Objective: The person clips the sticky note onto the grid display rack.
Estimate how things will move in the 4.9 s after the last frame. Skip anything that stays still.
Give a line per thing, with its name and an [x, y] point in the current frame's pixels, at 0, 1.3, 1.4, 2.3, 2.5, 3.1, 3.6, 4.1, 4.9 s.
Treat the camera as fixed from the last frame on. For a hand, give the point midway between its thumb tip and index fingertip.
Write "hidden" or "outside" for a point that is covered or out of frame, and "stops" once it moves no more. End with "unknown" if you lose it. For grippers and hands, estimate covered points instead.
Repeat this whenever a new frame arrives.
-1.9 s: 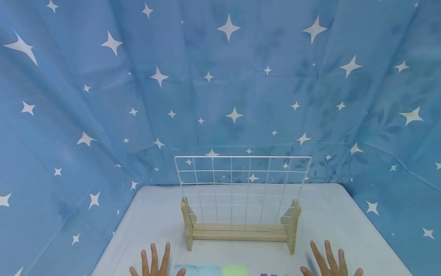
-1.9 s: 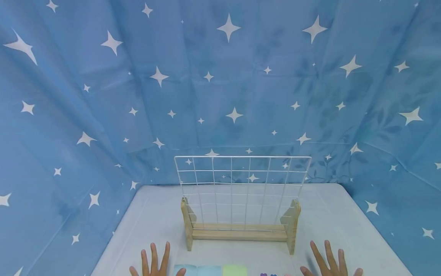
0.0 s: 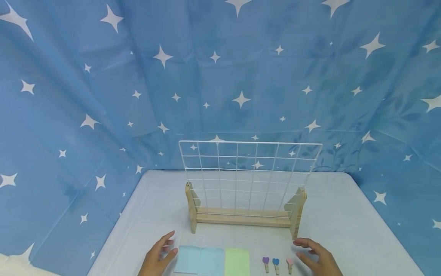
light blue sticky note: [188, 260] [188, 260] [188, 260] [188, 260] [188, 258] [187, 259] [182, 257] [182, 249] [182, 244]
purple heart wooden clip: [266, 264] [266, 264] [266, 264] [266, 264] [265, 263] [265, 263] [266, 263] [266, 249] [263, 232]
left hand: [179, 241] [182, 247] [182, 248] [184, 251] [184, 251] [181, 250] [176, 247] [174, 239] [175, 236]
right hand: [298, 249] [277, 249] [276, 250] [267, 258] [268, 261] [269, 261] [272, 261] [270, 245] [268, 230]

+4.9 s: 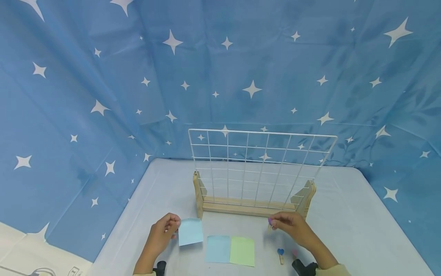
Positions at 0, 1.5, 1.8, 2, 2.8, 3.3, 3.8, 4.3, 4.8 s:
light blue sticky note: [191, 232] [195, 222] [196, 222] [199, 221] [204, 216] [207, 212] [209, 207] [208, 201] [209, 197]
purple heart wooden clip: [270, 224] [272, 211] [272, 209] [271, 209] [269, 204] [267, 202] [265, 200] [261, 195] [258, 190]
left hand: [182, 224] [188, 213] [189, 211] [191, 210] [197, 205] [200, 199] [201, 196] [200, 189] [201, 185]
right hand: [274, 222] [274, 211] [274, 208] [274, 206] [272, 203] [270, 201] [268, 200] [265, 194] [262, 189]

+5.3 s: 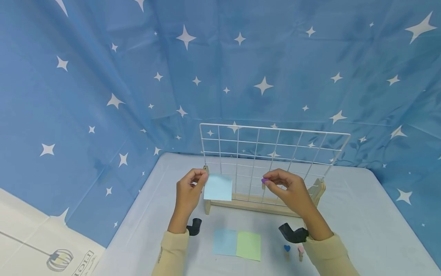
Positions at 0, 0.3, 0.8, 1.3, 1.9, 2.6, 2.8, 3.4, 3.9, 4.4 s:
light blue sticky note: [218, 187] [220, 185] [221, 180] [220, 178] [221, 176] [224, 171] [225, 169] [227, 165] [227, 160] [227, 156]
purple heart wooden clip: [264, 182] [261, 180] [257, 176] [255, 172] [252, 171] [251, 168] [251, 167] [248, 163] [244, 158] [244, 151]
left hand: [210, 175] [212, 173] [212, 170] [212, 167] [213, 164] [215, 160] [216, 158] [218, 153] [218, 148] [219, 146]
right hand: [268, 182] [265, 180] [261, 176] [259, 172] [257, 170] [255, 167] [256, 166] [253, 162] [251, 157] [249, 152]

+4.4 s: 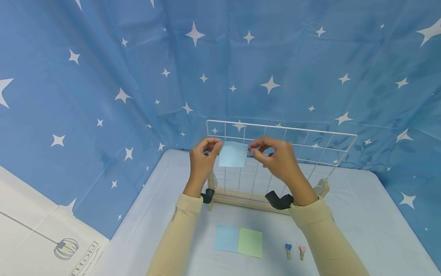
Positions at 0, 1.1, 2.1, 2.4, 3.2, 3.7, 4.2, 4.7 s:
purple heart wooden clip: [250, 150] [240, 137] [234, 135] stops
left hand: [225, 143] [224, 139] [227, 138] [224, 137] [227, 140] [234, 151] [234, 161] [232, 169]
right hand: [255, 150] [245, 134] [237, 133] [242, 133] [249, 142] [257, 154] [265, 161] [275, 168]

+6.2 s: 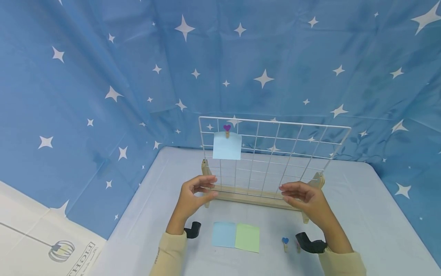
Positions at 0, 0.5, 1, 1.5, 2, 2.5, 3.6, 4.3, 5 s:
left hand: [219, 187] [219, 192] [219, 195] [219, 199] [220, 205] [220, 208] [220, 212] [220, 218] [219, 225]
right hand: [287, 195] [289, 201] [292, 204] [295, 208] [295, 211] [295, 214] [293, 226] [291, 236] [290, 240]

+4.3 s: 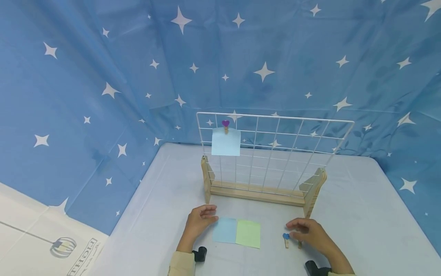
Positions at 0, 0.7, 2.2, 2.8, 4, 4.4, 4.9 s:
light blue sticky note: [225, 230] [225, 230] [220, 219] [223, 220] [227, 215] [229, 214] [230, 213]
blue heart wooden clip: [286, 240] [286, 240] [291, 220] [291, 217] [292, 206] stops
left hand: [220, 214] [219, 222] [214, 211] [217, 211] [220, 206] [222, 204] [223, 202]
right hand: [292, 233] [291, 237] [297, 217] [297, 215] [296, 203] stops

